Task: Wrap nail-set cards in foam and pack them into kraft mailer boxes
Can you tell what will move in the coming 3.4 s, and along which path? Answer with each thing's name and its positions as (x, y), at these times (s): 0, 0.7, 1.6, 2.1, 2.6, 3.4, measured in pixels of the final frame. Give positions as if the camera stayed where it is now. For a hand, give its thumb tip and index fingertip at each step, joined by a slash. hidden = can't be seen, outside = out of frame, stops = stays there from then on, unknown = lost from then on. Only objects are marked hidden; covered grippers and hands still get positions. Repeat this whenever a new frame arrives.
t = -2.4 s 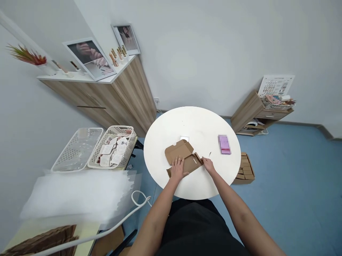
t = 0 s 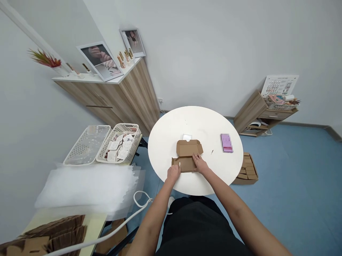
kraft mailer box: (188, 156) (188, 155) (189, 155) (187, 155) (171, 156) (168, 151)
left hand: (179, 167)/(179, 169) (181, 160)/(181, 162) (182, 163)/(180, 165) (178, 163)/(179, 163) (176, 172)/(169, 157) (174, 166)/(166, 151)
right hand: (194, 172)/(192, 154) (194, 172)/(191, 154) (194, 172)/(191, 155) (192, 173)/(189, 155) (181, 168)/(174, 154) (185, 142)/(185, 138)

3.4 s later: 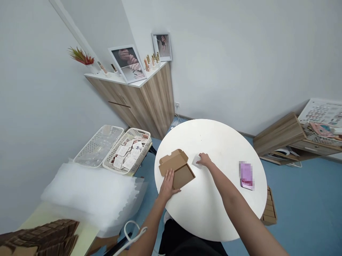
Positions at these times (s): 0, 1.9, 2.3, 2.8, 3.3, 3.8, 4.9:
kraft mailer box: (177, 169) (202, 179) (204, 187) (201, 191) (200, 190) (202, 187) (202, 182)
foam-wrapped nail set: (197, 161) (200, 185) (200, 185) hidden hidden hidden hidden
left hand: (180, 189)/(174, 170) (193, 166)/(192, 162) (192, 178)/(195, 174) (188, 200)/(191, 186) (188, 200)/(191, 187) (191, 185)/(190, 185) (190, 182)/(192, 175)
right hand: (197, 162)/(198, 157) (214, 168)/(215, 165) (217, 181)/(213, 176) (217, 209)/(212, 190) (214, 206)/(210, 189) (215, 190)/(211, 183) (216, 185)/(212, 176)

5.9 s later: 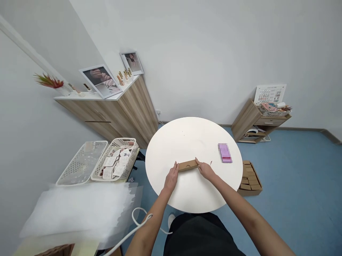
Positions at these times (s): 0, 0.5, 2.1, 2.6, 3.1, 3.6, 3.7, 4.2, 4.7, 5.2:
kraft mailer box: (188, 166) (189, 169) (274, 194) (264, 169) (250, 166) (251, 168) (251, 168) (251, 168) hidden hidden
left hand: (175, 173)/(179, 163) (178, 174)/(181, 165) (261, 196)/(264, 187) (253, 180)/(250, 174) (248, 176)/(244, 170) (260, 176)/(257, 170) (262, 174)/(260, 168) (232, 192)/(229, 186) (175, 251)/(173, 239) (122, 246)/(123, 235)
right hand: (199, 167)/(195, 158) (199, 173)/(195, 164) (291, 202)/(290, 204) (274, 172)/(272, 175) (258, 167)/(255, 169) (264, 170)/(261, 171) (266, 169)/(263, 170) (246, 171)/(242, 170) (190, 198)/(188, 197) (130, 190)/(130, 191)

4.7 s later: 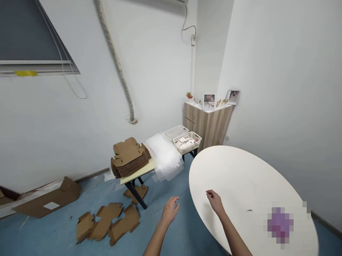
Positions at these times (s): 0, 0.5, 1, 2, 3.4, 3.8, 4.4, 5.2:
clear plastic hinged case: hidden hidden hidden (172, 128) (221, 159) (224, 159) (226, 170) (220, 166)
left hand: (178, 203)/(180, 199) (164, 171)/(166, 169) (164, 151)/(165, 148) (171, 130)/(176, 133) (222, 164)/(223, 164) (220, 160)/(223, 162) (218, 165)/(219, 169) (201, 151)/(204, 151)
right hand: (207, 194)/(205, 193) (182, 154)/(181, 156) (169, 138)/(169, 137) (177, 135)/(177, 133) (221, 169)/(222, 163) (227, 167)/(225, 163) (234, 179)/(234, 181) (225, 168)/(227, 169)

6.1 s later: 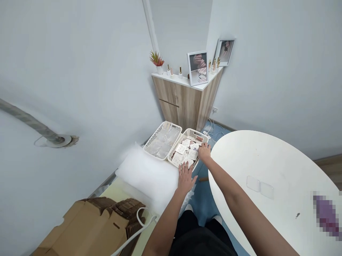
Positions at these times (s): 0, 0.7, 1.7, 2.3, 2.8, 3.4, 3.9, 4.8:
clear plastic hinged case: (260, 187) (260, 187) (263, 184) (262, 188) (261, 187) (260, 188) (261, 175) (262, 176)
nail-set card: (197, 146) (211, 146) (255, 182) (260, 188) (260, 187) (259, 188) (260, 175) (262, 177)
left hand: (197, 175)/(194, 164) (199, 172)/(195, 163) (252, 191)/(250, 179) (258, 202)/(255, 197) (251, 200)/(259, 190) (251, 200)/(255, 186) (248, 203)/(243, 180) (195, 202)/(190, 192)

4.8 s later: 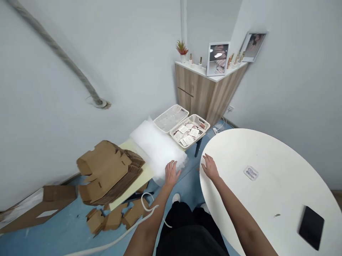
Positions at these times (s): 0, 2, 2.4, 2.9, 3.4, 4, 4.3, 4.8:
clear plastic hinged case: (251, 173) (251, 173) (251, 173) (251, 173) (250, 171) (243, 181) (234, 186) (234, 192)
nail-set card: (251, 173) (251, 173) (251, 173) (250, 172) (249, 171) (243, 180) (233, 186) (234, 192)
white foam sheet: hidden hidden (212, 163) (226, 170) (231, 168) (242, 175) stops
right hand: (203, 164)/(202, 156) (202, 164)/(211, 162) (222, 177)/(221, 174) (247, 171)/(243, 169) (248, 177)/(250, 167) (242, 186)/(244, 176) (234, 194)/(236, 183) (240, 202)/(238, 204)

